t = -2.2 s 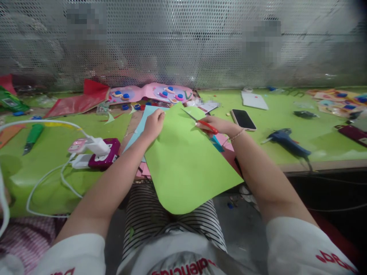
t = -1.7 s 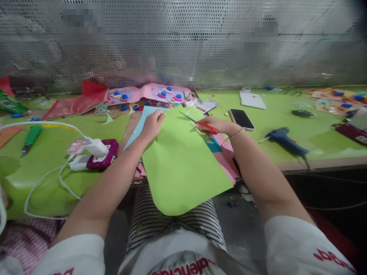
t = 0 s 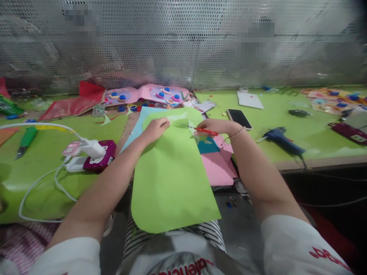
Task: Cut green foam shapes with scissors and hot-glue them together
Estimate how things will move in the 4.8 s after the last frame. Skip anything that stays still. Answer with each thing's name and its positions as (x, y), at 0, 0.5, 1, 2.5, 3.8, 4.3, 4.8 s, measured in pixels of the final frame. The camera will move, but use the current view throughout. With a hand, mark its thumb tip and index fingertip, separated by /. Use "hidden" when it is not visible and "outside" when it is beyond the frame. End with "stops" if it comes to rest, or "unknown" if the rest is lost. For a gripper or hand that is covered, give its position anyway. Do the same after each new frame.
large green foam sheet: (173, 172) (172, 174) (173, 174) (179, 167) (185, 153) (183, 166) (175, 138)
red-handled scissors: (198, 130) (198, 131) (196, 131) (199, 118) (198, 123) (196, 112) (211, 99)
left hand: (170, 123)/(168, 128) (172, 126)/(170, 130) (172, 126)/(169, 130) (167, 121)/(166, 125) (159, 116)/(158, 120) (167, 120)/(166, 123) unknown
right hand: (192, 136)/(206, 135) (192, 137)/(206, 135) (190, 136)/(203, 136) (190, 124)/(203, 126) (190, 129)/(203, 130) (188, 128)/(195, 122) (197, 114)/(205, 109)

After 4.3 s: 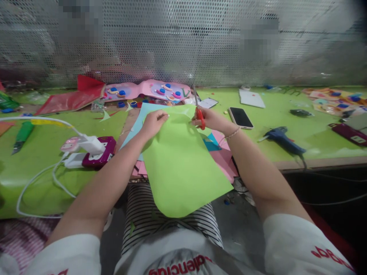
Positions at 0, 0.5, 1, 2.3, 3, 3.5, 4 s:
large green foam sheet: (183, 163) (176, 135) (178, 147) (182, 164) (183, 164) (183, 164) (185, 153)
red-handled scissors: (198, 109) (214, 96) (203, 105) (196, 121) (196, 121) (198, 120) (200, 112)
right hand: (189, 125)/(197, 120) (198, 111)/(207, 107) (193, 120)/(201, 114) (198, 126)/(197, 121) (197, 128)/(199, 126) (197, 125)/(204, 125) (194, 119)/(203, 122)

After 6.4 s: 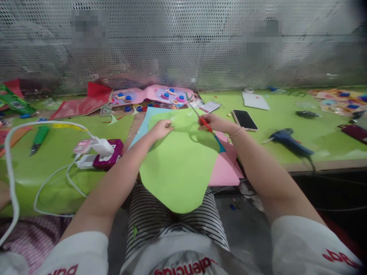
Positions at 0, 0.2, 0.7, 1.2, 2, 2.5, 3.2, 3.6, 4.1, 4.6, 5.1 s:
right hand: (198, 131)/(202, 126) (198, 130)/(202, 126) (205, 124)/(206, 121) (204, 125)/(205, 122) (204, 125)/(206, 124) (204, 127)/(207, 125) (206, 125)/(208, 125) (205, 125)/(209, 126) (204, 127)/(213, 128) (205, 127)/(214, 128) (205, 128)/(210, 128)

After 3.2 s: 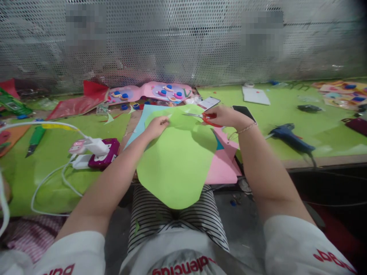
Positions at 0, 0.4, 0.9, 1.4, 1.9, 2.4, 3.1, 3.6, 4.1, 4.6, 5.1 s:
large green foam sheet: (177, 156) (177, 155) (177, 156) (177, 157) (178, 158) (178, 162) (179, 164) (172, 160) (168, 155) (165, 154) (163, 152)
left hand: (169, 124)/(171, 124) (170, 124)/(172, 124) (170, 123)/(172, 124) (171, 124)/(173, 125) (172, 125)/(173, 126) (175, 127)/(175, 130) (176, 127)/(174, 132) (175, 125)/(174, 127) (174, 123)/(173, 125) stops

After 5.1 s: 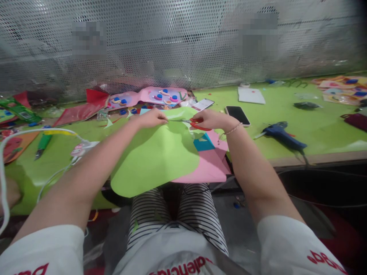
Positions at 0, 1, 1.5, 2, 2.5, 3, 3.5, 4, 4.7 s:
large green foam sheet: (157, 154) (161, 153) (162, 152) (166, 153) (169, 155) (168, 155) (168, 155) (169, 156) (169, 159)
red-handled scissors: (190, 121) (189, 121) (189, 120) (195, 109) (190, 117) (191, 118) (191, 119) (191, 117) (191, 115)
left hand: (167, 123)/(166, 126) (169, 122)/(167, 126) (169, 122)/(167, 125) (159, 122)/(159, 124) (159, 123)/(158, 123) (159, 122)/(159, 123) (159, 123)/(159, 123) (160, 123)/(160, 123) (163, 126)/(163, 128)
right hand: (190, 127)/(201, 126) (189, 128)/(199, 128) (190, 125)/(198, 126) (194, 115)/(201, 117) (190, 123)/(194, 124) (192, 123)/(195, 124) (192, 124)/(197, 125) (190, 123)/(197, 124) (190, 120)/(195, 121)

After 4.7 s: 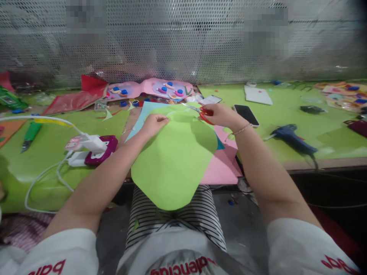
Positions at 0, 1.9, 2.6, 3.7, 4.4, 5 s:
large green foam sheet: (174, 157) (178, 111) (172, 119) (172, 137) stops
red-handled scissors: (200, 111) hidden (219, 93) (208, 118) (209, 121) (207, 121)
left hand: (169, 121)/(169, 123) (144, 109)/(141, 101) (140, 111)/(142, 107) (176, 136)/(170, 121) (176, 136)/(169, 116) (176, 136)/(169, 115)

